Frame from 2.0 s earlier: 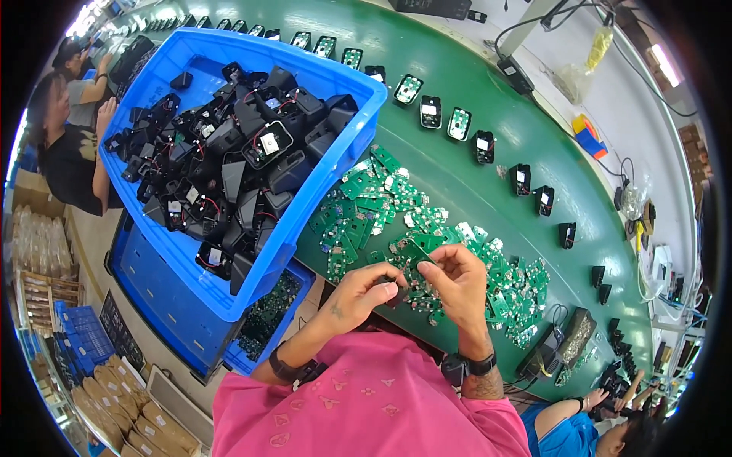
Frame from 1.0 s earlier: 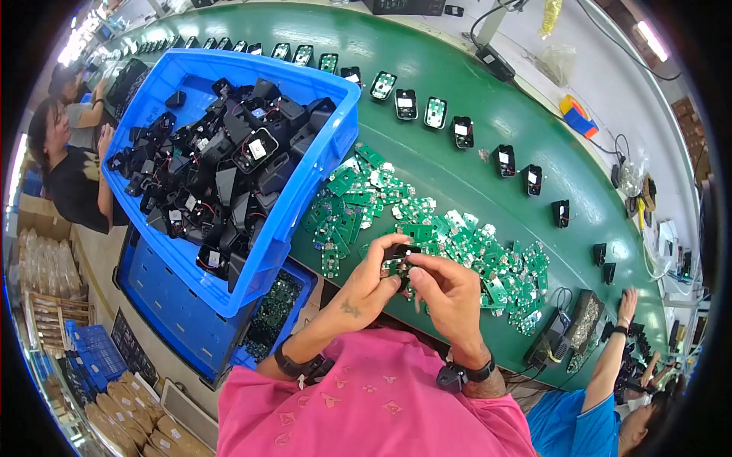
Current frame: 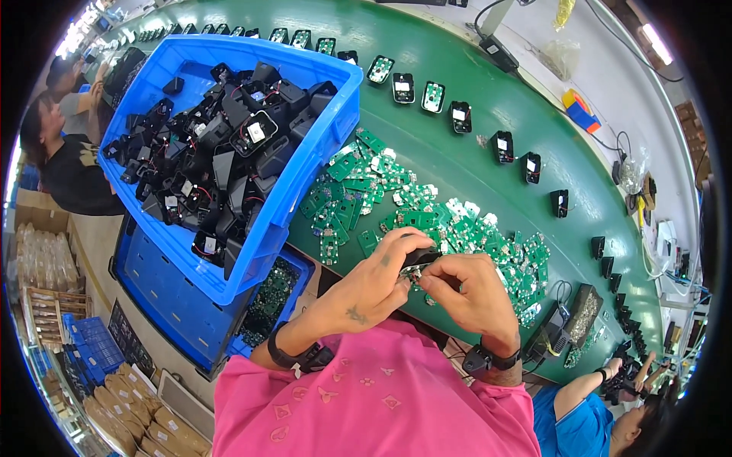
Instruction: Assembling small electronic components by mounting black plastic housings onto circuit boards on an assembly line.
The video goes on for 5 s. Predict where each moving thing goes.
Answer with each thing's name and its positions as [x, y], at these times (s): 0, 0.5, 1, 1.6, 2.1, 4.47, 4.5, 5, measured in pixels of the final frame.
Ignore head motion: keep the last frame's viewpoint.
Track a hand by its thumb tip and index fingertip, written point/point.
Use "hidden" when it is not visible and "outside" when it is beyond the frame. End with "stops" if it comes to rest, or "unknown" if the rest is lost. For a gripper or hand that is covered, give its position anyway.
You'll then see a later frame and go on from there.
black plastic housing: [420, 258] [423, 258] [418, 252] [413, 245] [442, 245] [420, 209] [417, 207] [412, 193]
green circuit board: [413, 272] [416, 273] [422, 264] [411, 260] [436, 257] [420, 209] [417, 207] [411, 189]
left hand: [404, 282]/[424, 239] [406, 284]/[424, 240] [401, 282]/[418, 240] [405, 269]/[407, 228] [415, 260]/[423, 224] [406, 209]/[407, 192] [405, 206]/[405, 190] [400, 189]/[409, 198]
right hand: [426, 282]/[430, 283] [428, 282]/[430, 280] [421, 277]/[424, 276] [407, 268]/[415, 263] [427, 250]/[431, 264] [414, 237]/[419, 183] [412, 236]/[417, 180] [426, 183]/[421, 179]

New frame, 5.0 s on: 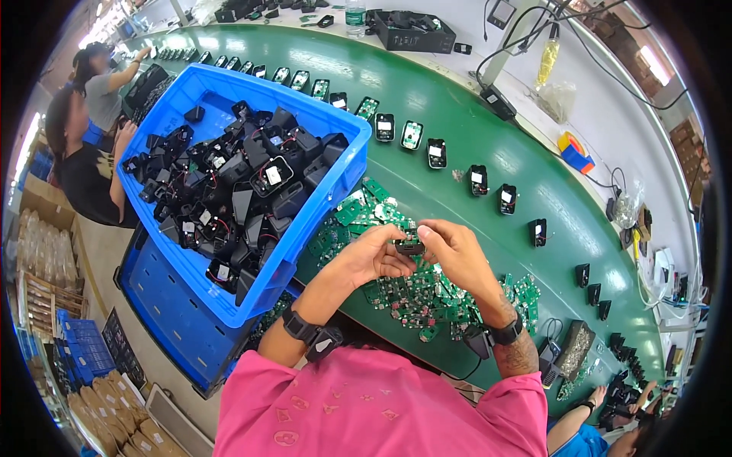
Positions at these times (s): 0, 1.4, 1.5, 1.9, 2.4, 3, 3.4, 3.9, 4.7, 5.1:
black plastic housing: [409, 242] [411, 242] [411, 244] [415, 254] [410, 245] [448, 149] stops
green circuit board: [408, 239] [411, 241] [410, 243] [416, 252] [410, 245] [448, 149] stops
black plastic housing: [478, 181] [478, 181] [478, 181] [478, 181] [478, 181] [468, 176] [466, 174] [384, 285] [356, 282] [388, 255]
green circuit board: hidden hidden hidden hidden hidden hidden hidden hidden [417, 236] [456, 257]
left hand: [401, 235]/[409, 243] [403, 235]/[410, 242] [403, 235]/[412, 242] [405, 251]/[419, 214] [404, 249]/[412, 211] [371, 266]/[372, 250] [371, 274]/[374, 257] [376, 301]/[378, 276] [353, 283]/[351, 268] [393, 268]/[377, 236]
right hand: [424, 232]/[420, 227] [429, 235]/[413, 247] [429, 236]/[415, 249] [425, 258]/[415, 239] [415, 269]/[417, 219] [446, 171]/[451, 140] [459, 193]/[467, 156] [379, 322]/[389, 277] [415, 243]/[422, 228] [458, 253]/[448, 259]

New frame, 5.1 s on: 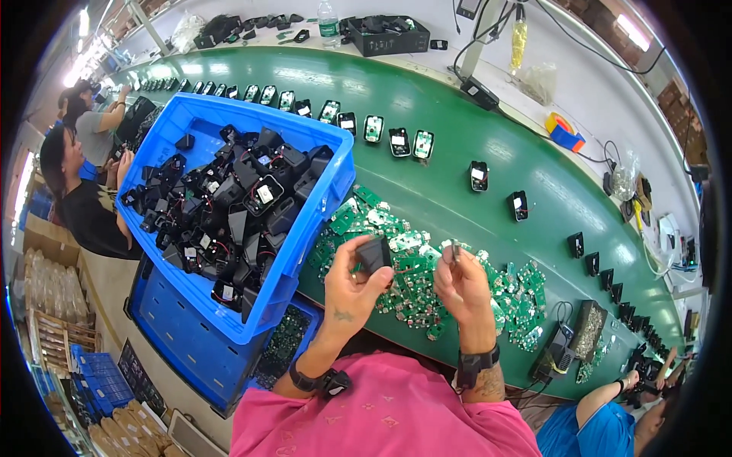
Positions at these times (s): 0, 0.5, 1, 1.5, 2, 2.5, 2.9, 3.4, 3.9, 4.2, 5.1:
black plastic housing: [374, 256] [437, 267] [428, 255] [423, 257] [425, 264] [424, 276] [411, 278] [423, 285] [422, 266] [425, 275] [423, 269]
green circuit board: [453, 252] [464, 271] [436, 276] [420, 272] [424, 279] [427, 287] [419, 287] [422, 291] [427, 281] [426, 276] [424, 269]
left hand: [390, 270]/[372, 240] [443, 288]/[421, 237] [421, 267]/[414, 233] [416, 278]/[404, 233] [415, 284]/[404, 234] [411, 299]/[409, 246] [399, 297]/[397, 254] [405, 301]/[412, 267] [402, 282]/[404, 241] [405, 288]/[412, 251] [410, 280]/[416, 254]
right hand: [455, 248]/[446, 255] [450, 267]/[442, 278] [448, 265]/[439, 282] [432, 272]/[425, 266] [431, 286]/[431, 289] [428, 296]/[430, 297] [422, 287]/[426, 285] [415, 295]/[413, 302] [425, 284]/[426, 291] [425, 278]/[429, 289] [427, 276]/[433, 247]

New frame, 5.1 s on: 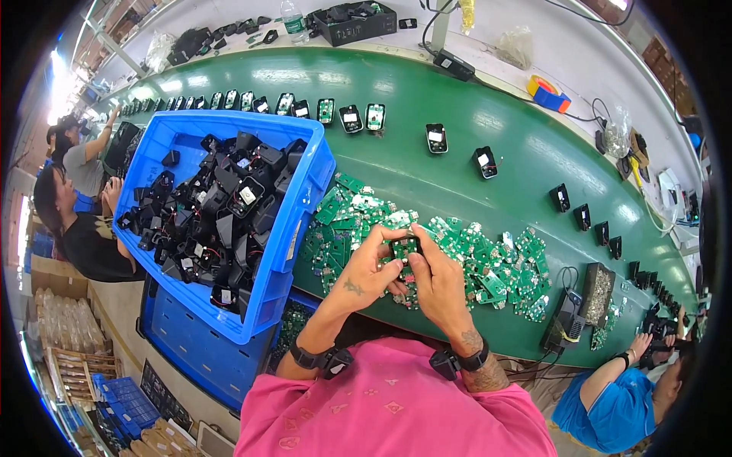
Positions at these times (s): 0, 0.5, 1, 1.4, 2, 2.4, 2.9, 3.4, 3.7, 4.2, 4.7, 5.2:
black plastic housing: [404, 249] [412, 250] [379, 234] [399, 123] [363, 119] stops
green circuit board: [404, 249] [412, 250] [378, 234] [399, 123] [363, 118] stops
black plastic housing: [436, 138] [436, 138] [436, 138] [407, 184] [352, 269] [317, 276] [301, 263] [360, 252] [368, 255] [376, 251] [366, 256] [381, 271]
green circuit board: hidden hidden hidden hidden hidden hidden [373, 175] [419, 260] [395, 264] [394, 266] [392, 274] [403, 283]
left hand: [399, 262]/[402, 235] [409, 264]/[412, 237] [381, 237]/[377, 216] [366, 256]/[367, 242] [364, 265]/[364, 246] [336, 269]/[339, 259] [346, 263]/[330, 240] [398, 268]/[379, 231] [391, 270]/[391, 236] [399, 271]/[390, 234] [391, 279]/[380, 233] [398, 294]/[396, 243]
right hand: [415, 256]/[417, 225] [424, 256]/[422, 231] [397, 256]/[392, 209] [405, 144]/[409, 110] [378, 285]/[355, 238] [355, 228]/[357, 219] [384, 178]/[386, 178] [414, 260]/[405, 259] [413, 258]/[417, 239] [403, 265]/[399, 262] [408, 286]/[408, 283] [412, 295]/[414, 292]

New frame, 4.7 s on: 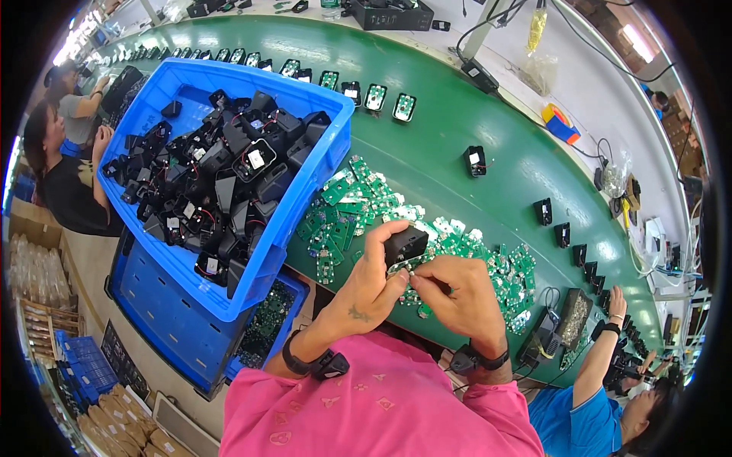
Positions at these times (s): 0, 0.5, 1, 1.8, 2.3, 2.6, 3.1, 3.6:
black plastic housing: [405, 244] [416, 262] [398, 245] [418, 250] [431, 252] [429, 255] [421, 249] [419, 247]
green circuit board: [404, 266] [412, 277] [398, 261] [403, 265] [421, 255] [420, 254] [414, 247] [413, 245]
left hand: [400, 271]/[397, 222] [403, 287]/[413, 236] [399, 276]/[388, 229] [408, 274]/[414, 232] [401, 261]/[415, 223] [402, 268]/[420, 231] [405, 252]/[410, 229] [403, 250]/[407, 229]
right hand: [419, 281]/[419, 278] [420, 291]/[420, 287] [417, 258]/[426, 260] [417, 263]/[418, 266] [427, 259]/[431, 272] [426, 256]/[431, 268] [420, 254]/[423, 228] [417, 249]/[420, 223]

